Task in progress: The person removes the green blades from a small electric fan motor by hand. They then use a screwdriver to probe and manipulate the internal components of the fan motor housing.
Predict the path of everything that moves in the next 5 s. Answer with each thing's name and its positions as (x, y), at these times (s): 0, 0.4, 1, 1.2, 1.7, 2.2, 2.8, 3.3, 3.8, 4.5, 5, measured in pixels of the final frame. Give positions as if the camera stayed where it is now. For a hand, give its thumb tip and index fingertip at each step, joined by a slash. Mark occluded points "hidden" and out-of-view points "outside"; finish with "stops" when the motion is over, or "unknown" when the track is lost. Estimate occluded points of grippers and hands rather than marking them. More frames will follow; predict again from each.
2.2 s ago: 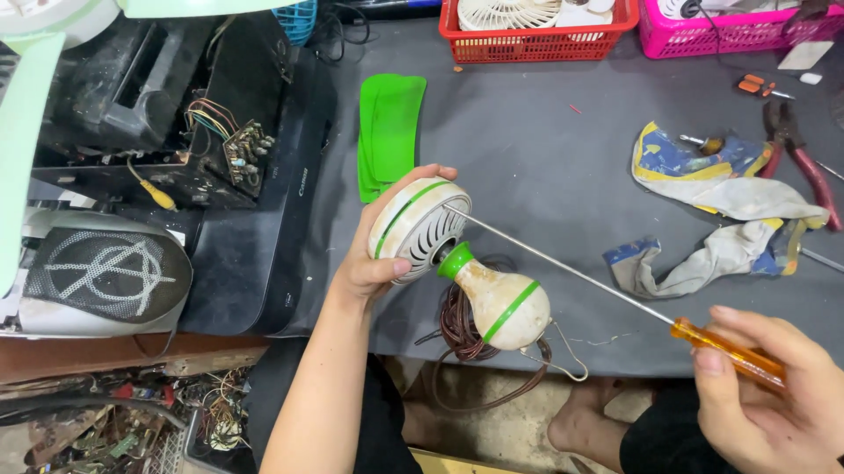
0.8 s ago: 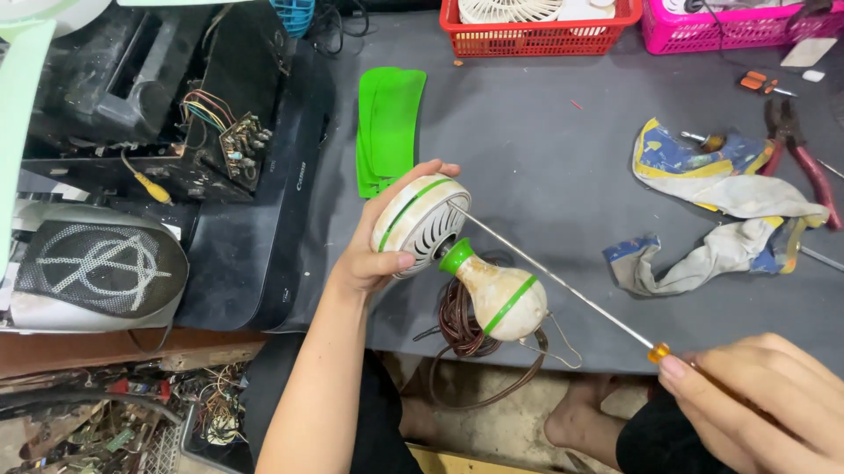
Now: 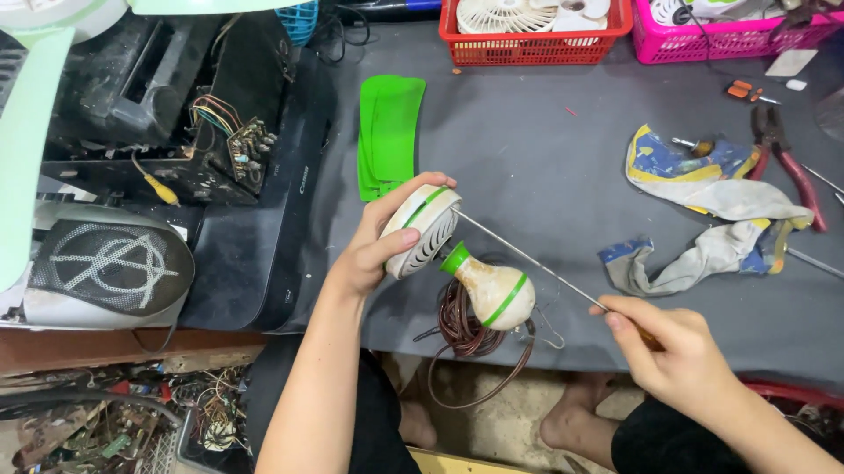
white and green fan motor with brown cord: (456, 259) (452, 253) (470, 267) (469, 270) (465, 264) (480, 255) stops
long screwdriver with orange handle: (561, 280) (549, 264) (556, 274) (560, 269) (556, 271) (568, 259) (575, 258) (575, 252) (577, 248) (565, 271) (562, 267)
left hand: (416, 235)/(446, 186) (412, 243)/(429, 186) (450, 239)/(461, 220) (453, 243)/(461, 224) (446, 240)/(446, 212) (460, 237)/(458, 211) (460, 240)/(459, 213) (460, 239)/(456, 212) (460, 241)/(457, 214) (459, 246)/(459, 216) (461, 250)/(462, 225)
right hand: (612, 318)/(595, 310) (597, 298)/(588, 281) (591, 293)/(610, 327) (606, 278)/(612, 294) (619, 293)/(596, 295) (637, 257)/(616, 257) (646, 264)/(637, 251) (653, 268)/(643, 252) (647, 264)/(635, 244) (628, 280)/(596, 300) (608, 282)/(602, 308)

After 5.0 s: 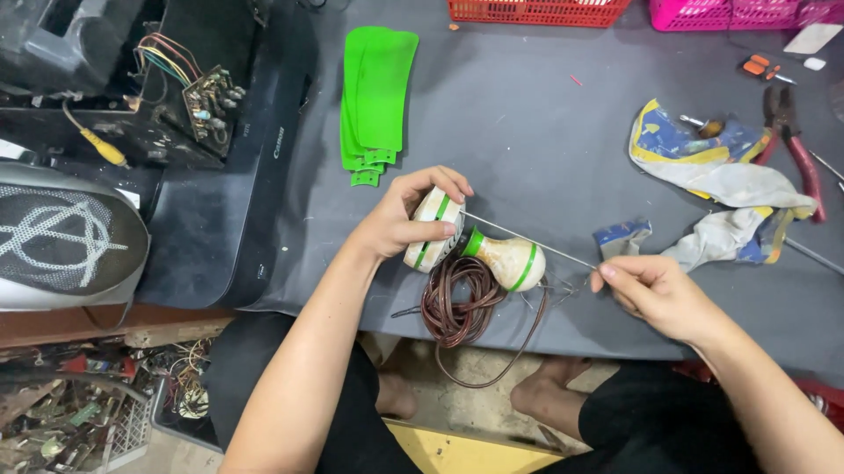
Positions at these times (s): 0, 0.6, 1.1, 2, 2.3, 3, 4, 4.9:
white and green fan motor with brown cord: (472, 242) (475, 246) (476, 245) (473, 243) (472, 243) (465, 236) (466, 241) (450, 267)
long screwdriver with orange handle: (557, 253) (563, 260) (577, 256) (574, 240) (570, 238) (563, 263) (570, 271) (697, 202)
left hand: (453, 232)/(456, 206) (453, 232)/(456, 206) (456, 236)/(457, 207) (450, 233)/(451, 205) (448, 231)/(448, 204) (442, 185)/(461, 168) (453, 214)/(460, 182) (409, 238)/(456, 178)
right hand: (604, 270)/(595, 297) (633, 284)/(610, 281) (650, 270)/(624, 251) (653, 257)/(640, 238) (650, 259)/(633, 243) (626, 279)/(585, 306) (613, 306)/(599, 289) (814, 284)/(781, 254)

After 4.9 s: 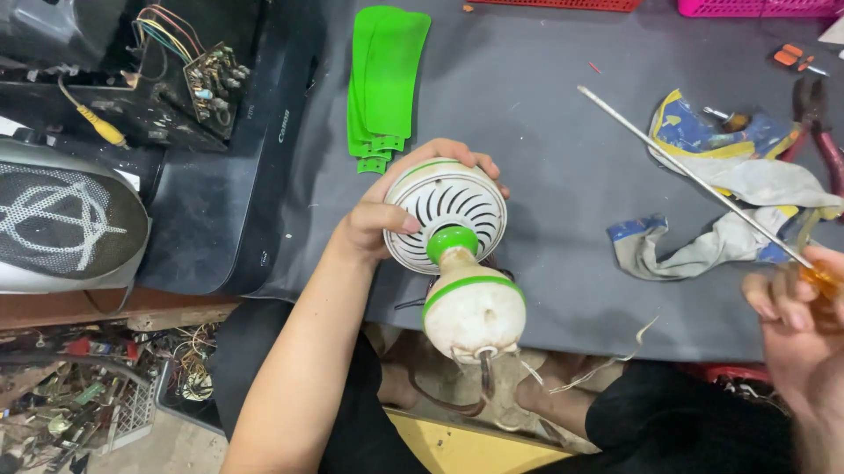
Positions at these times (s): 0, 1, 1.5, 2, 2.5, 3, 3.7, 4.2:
white and green fan motor with brown cord: (456, 258) (486, 256) (489, 249) (469, 215) (461, 228) (461, 222) (469, 224) (469, 226)
long screwdriver with orange handle: (719, 196) (658, 316) (630, 330) (592, 260) (544, 247) (551, 240) (554, 242) (559, 251)
left hand: (415, 226)/(466, 165) (447, 232)/(496, 177) (456, 237)/(497, 177) (434, 214)/(465, 154) (439, 218)/(465, 171) (435, 168)/(461, 167) (449, 173)/(467, 164) (447, 176)/(464, 162)
right hand: (841, 286)/(807, 254) (795, 399)/(741, 344) (680, 406)/(682, 352) (648, 312)/(631, 280) (592, 281)/(571, 306) (626, 279)/(595, 274) (606, 276)/(581, 288) (616, 290)/(589, 269)

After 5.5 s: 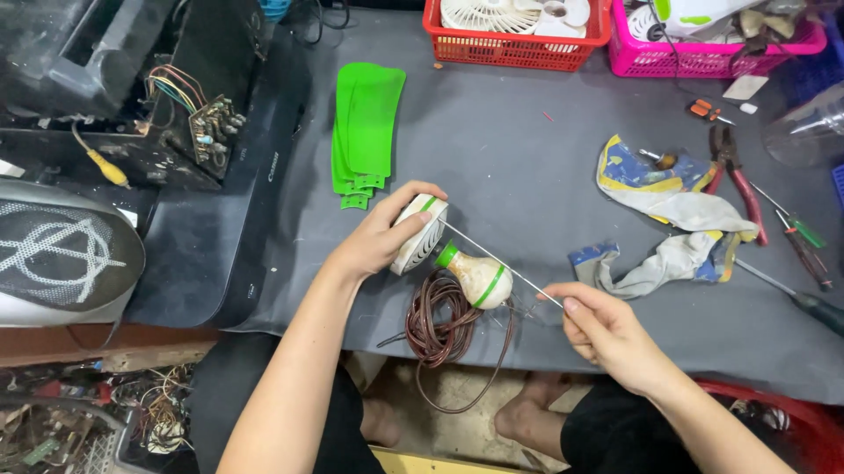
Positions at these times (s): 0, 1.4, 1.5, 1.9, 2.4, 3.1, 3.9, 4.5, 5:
white and green fan motor with brown cord: (448, 257) (446, 249) (446, 254) (446, 252) (448, 238) (453, 282) (472, 275) (466, 259) (457, 252)
long screwdriver with orange handle: (521, 276) (530, 270) (534, 275) (543, 275) (581, 255) (632, 253) (626, 297) (586, 313) (585, 293)
left hand: (427, 215)/(443, 200) (421, 212)/(439, 194) (423, 215)/(442, 195) (422, 209)/(438, 192) (418, 194)/(436, 183) (418, 208)/(463, 207) (444, 214)/(475, 207) (443, 215)/(462, 197) (432, 213)/(451, 192)
right hand: (568, 304)/(540, 301) (573, 306)/(566, 283) (573, 309)/(572, 289) (596, 304)/(592, 279) (653, 276)/(639, 270) (771, 298)/(742, 279) (748, 349)/(701, 320) (649, 383)/(640, 351) (656, 339)/(636, 310)

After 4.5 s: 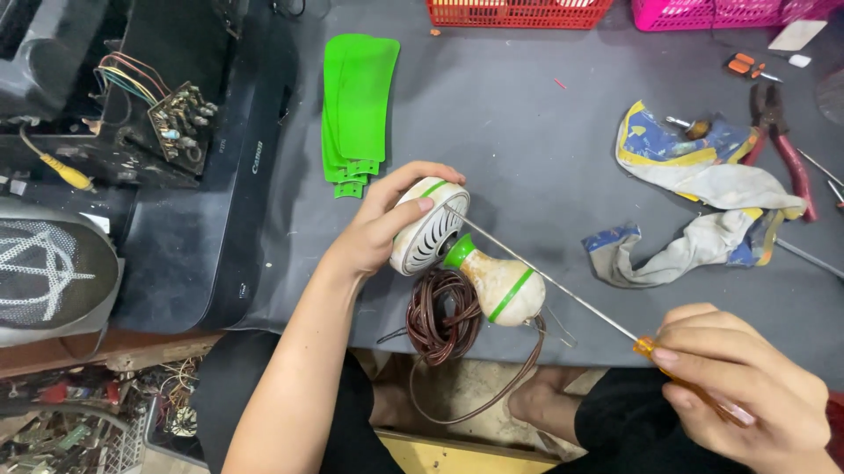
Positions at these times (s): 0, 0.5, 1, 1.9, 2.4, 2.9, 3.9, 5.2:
white and green fan motor with brown cord: (460, 253) (450, 246) (445, 246) (428, 247) (443, 240) (447, 238) (451, 240) (419, 271)
long screwdriver with orange handle: (596, 312) (595, 289) (555, 278) (531, 265) (549, 259) (560, 250) (574, 255) (641, 190)
left hand: (432, 205)/(455, 183) (420, 204)/(441, 179) (422, 210)/(439, 181) (408, 211)/(421, 186) (417, 202)/(432, 177) (415, 199)/(426, 173) (419, 203)/(426, 174) (364, 205)/(404, 184)
right hand: (667, 392)/(657, 357) (676, 344)/(653, 309) (620, 294)/(597, 338) (591, 280)/(558, 283) (595, 297)/(596, 283) (640, 285)/(631, 265) (685, 291)/(678, 269) (771, 252)/(741, 237)

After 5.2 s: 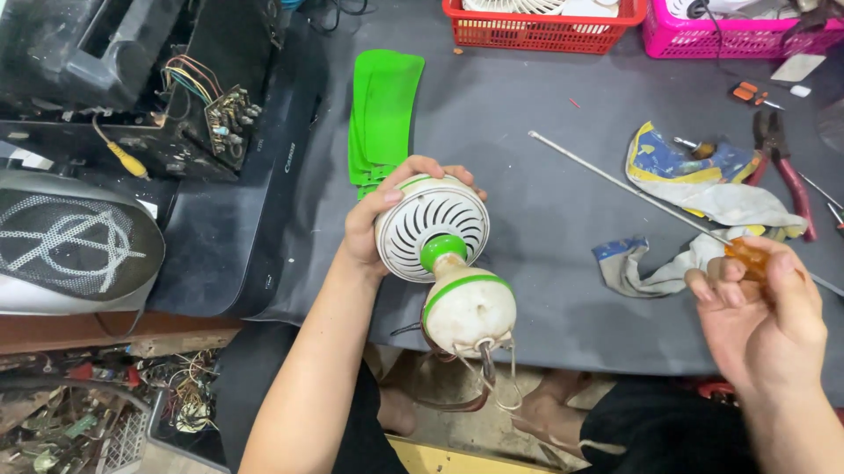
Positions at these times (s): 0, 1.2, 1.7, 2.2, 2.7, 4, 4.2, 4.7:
white and green fan motor with brown cord: (447, 263) (482, 255) (479, 248) (471, 241) stops
long screwdriver with orange handle: (653, 200) (624, 303) (599, 298) (558, 274) (540, 271) (554, 274) (557, 274) (565, 272)
left hand: (401, 200)/(437, 183) (459, 213)/(471, 194) (455, 211)/(467, 191) (452, 209)/(458, 185) (452, 214)/(462, 203) (451, 215)/(461, 201) stops
right hand: (774, 259)/(746, 245) (696, 353)/(688, 322) (663, 357)/(662, 329) (609, 304)/(580, 286) (588, 309)/(578, 301) (637, 316)/(625, 294) (631, 313)/(632, 293) (631, 313)/(638, 287)

